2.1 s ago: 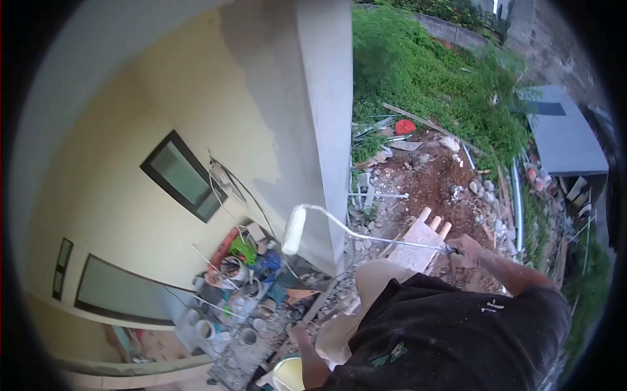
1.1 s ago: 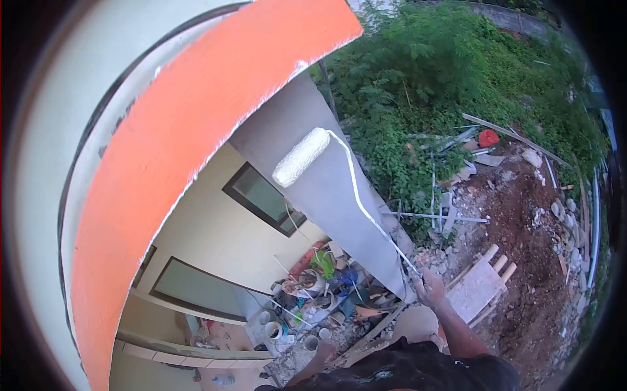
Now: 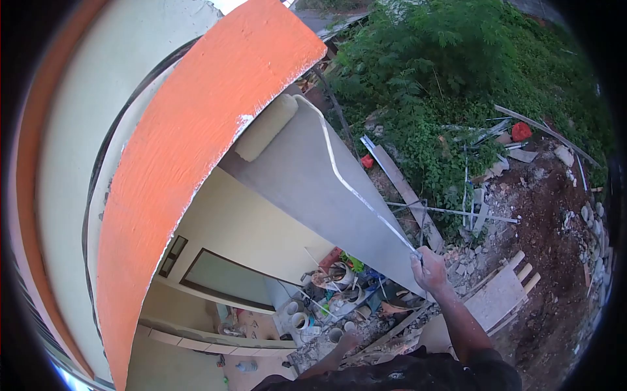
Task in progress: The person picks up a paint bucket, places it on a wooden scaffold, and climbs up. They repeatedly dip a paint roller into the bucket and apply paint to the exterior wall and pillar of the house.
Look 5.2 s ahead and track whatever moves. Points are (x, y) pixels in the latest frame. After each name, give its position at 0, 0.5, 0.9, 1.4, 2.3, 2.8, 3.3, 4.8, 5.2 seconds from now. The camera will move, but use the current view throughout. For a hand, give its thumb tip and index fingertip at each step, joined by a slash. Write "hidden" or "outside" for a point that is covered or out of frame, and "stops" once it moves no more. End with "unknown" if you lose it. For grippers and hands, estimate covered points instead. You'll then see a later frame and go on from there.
long-handled paint roller: (266, 128) (308, 167) (334, 205) (357, 232) (384, 257) (400, 267) (411, 273) (357, 242) (337, 224)
left hand: (361, 334)/(358, 338) (363, 338)/(359, 340) (365, 344)/(362, 344) (362, 352)/(363, 349) (359, 355)/(357, 352) (353, 361)/(352, 359) (354, 363)/(352, 360) (360, 354)/(357, 351) (360, 352)/(356, 352)
right hand: (414, 258)/(418, 257) (426, 278)/(430, 278) (440, 302)/(444, 300) (451, 318)/(455, 315) (458, 332)/(463, 329) (461, 334)/(467, 330) (464, 330)/(468, 323) (458, 316)/(463, 313) (451, 307)/(456, 306)

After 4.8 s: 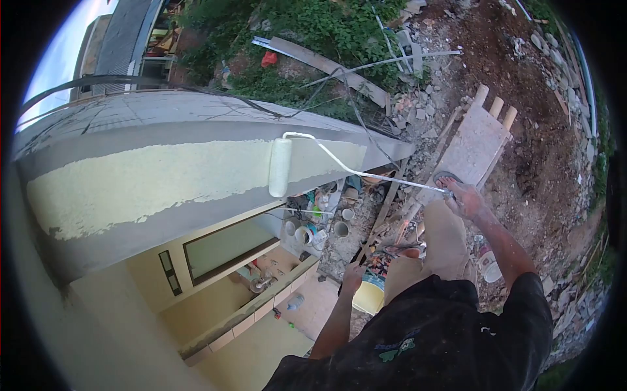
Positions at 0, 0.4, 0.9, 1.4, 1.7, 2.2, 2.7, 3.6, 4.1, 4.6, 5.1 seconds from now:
long-handled paint roller: (280, 167) (242, 168) (171, 164) (87, 172) (76, 174) (84, 172) (77, 170) (179, 153) (261, 157) (308, 158) (339, 157)
right hand: (448, 197)/(452, 191) (434, 195)/(439, 191) (409, 191)/(416, 188) (372, 186)/(385, 183) (366, 180)/(379, 179) (375, 181)/(387, 178) (370, 178)/(382, 175) (414, 198)/(421, 193) (448, 205)/(449, 197) (459, 208)/(463, 200) (465, 204)/(466, 193)

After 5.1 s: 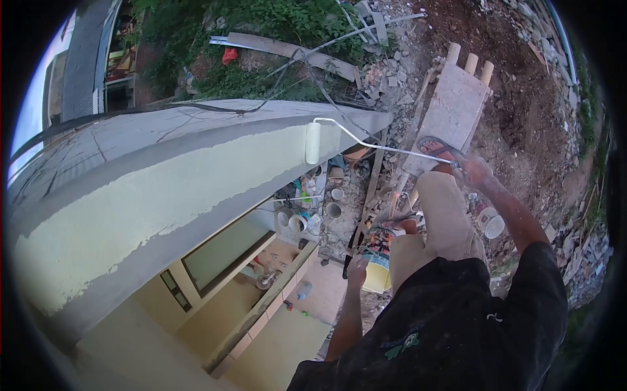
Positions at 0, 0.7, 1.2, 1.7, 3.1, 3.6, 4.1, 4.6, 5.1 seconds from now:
long-handled paint roller: (312, 143) (338, 136) (335, 136) (333, 137) (183, 165) (317, 157) (327, 278) (372, 303) (373, 274)
left hand: (365, 259)/(364, 256) (367, 260)/(364, 255) (369, 259)/(365, 253) (370, 258)/(366, 252) (361, 255)/(359, 255) (369, 244)/(372, 243) (388, 265)/(387, 263) (440, 261)/(444, 256) (443, 263)/(447, 257)
right hand: (456, 170)/(455, 158) (453, 166)/(454, 157) (454, 169)/(456, 158) (456, 165)/(459, 158) (410, 211)/(418, 205) (461, 187)/(471, 181) (363, 241)/(359, 229) (363, 284)/(361, 283) (382, 268)/(383, 267)

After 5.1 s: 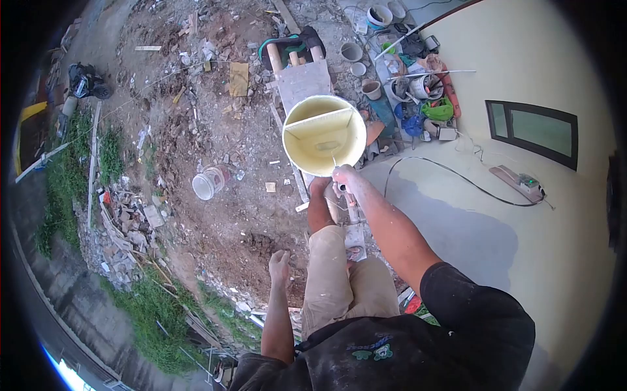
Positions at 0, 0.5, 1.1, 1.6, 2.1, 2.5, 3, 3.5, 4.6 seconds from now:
long-handled paint roller: (327, 146) (328, 127) (324, 129) (324, 126) (323, 125) (328, 123) (331, 127) (336, 130) (334, 123)
left hand: (287, 253)/(284, 250) (293, 251)/(289, 248) (291, 249)/(288, 247) (292, 246)/(289, 243) (292, 248)/(290, 246) (290, 244)/(286, 241) (290, 246)/(287, 242) (293, 242)/(289, 240) (288, 244)/(285, 240)
right hand: (330, 175)/(330, 175) (349, 189)/(348, 191) (344, 180)/(344, 182) (359, 196)/(357, 196) (371, 213)/(364, 207) (364, 200)/(357, 195) (359, 185)/(357, 184) (352, 173)/(350, 174) (368, 199)/(362, 196)

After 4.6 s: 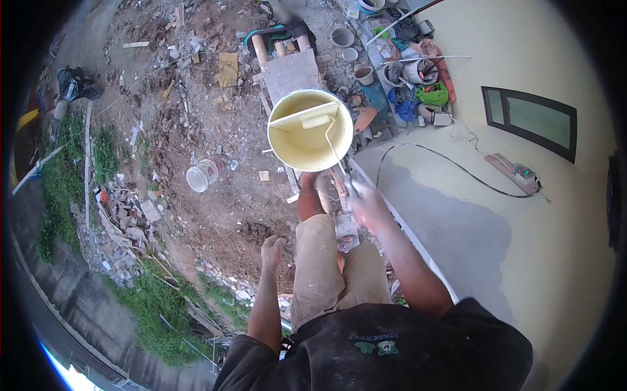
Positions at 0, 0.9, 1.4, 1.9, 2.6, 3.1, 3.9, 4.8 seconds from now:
long-handled paint roller: (315, 122) (319, 126) (321, 121) (319, 126) (319, 124) (323, 128) (328, 134) (500, 272)
left hand: (279, 238)/(276, 234) (283, 235)/(281, 232) (280, 236)/(276, 232) (279, 232)/(277, 229) (277, 234)/(274, 231) (279, 230)/(276, 227) (277, 225)/(275, 221) (352, 196)/(347, 195)
right hand: (352, 199)/(346, 195) (361, 217)/(359, 194) (352, 194)/(348, 186) (337, 173)/(336, 175) (347, 190)/(346, 190) (338, 172)/(339, 175) (358, 210)/(354, 198) (397, 351)/(403, 345)

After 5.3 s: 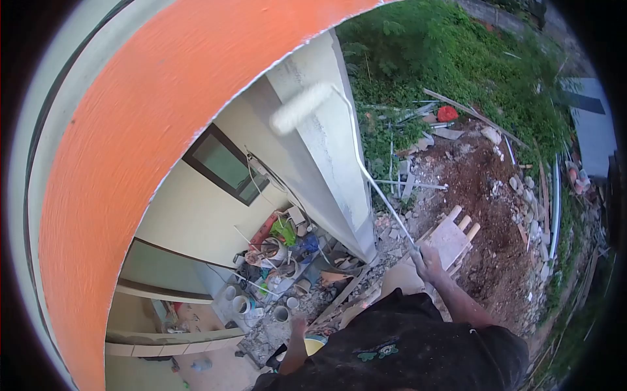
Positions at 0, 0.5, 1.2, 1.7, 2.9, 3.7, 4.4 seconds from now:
long-handled paint roller: (301, 109) (271, 73) (266, 66) (324, 186) (365, 234) (364, 232) (347, 211)
left hand: (305, 315)/(306, 316) (312, 327)/(312, 324) (312, 324)/(312, 324) (311, 327)/(312, 325) (315, 351)/(313, 352) (323, 345)/(321, 345) (326, 330)/(324, 329)
right hand: (412, 253)/(414, 252) (399, 223)/(401, 223) (395, 220)/(396, 219) (422, 271)/(424, 268) (416, 279)/(420, 279) (414, 277)/(416, 278) (447, 277)/(448, 275)

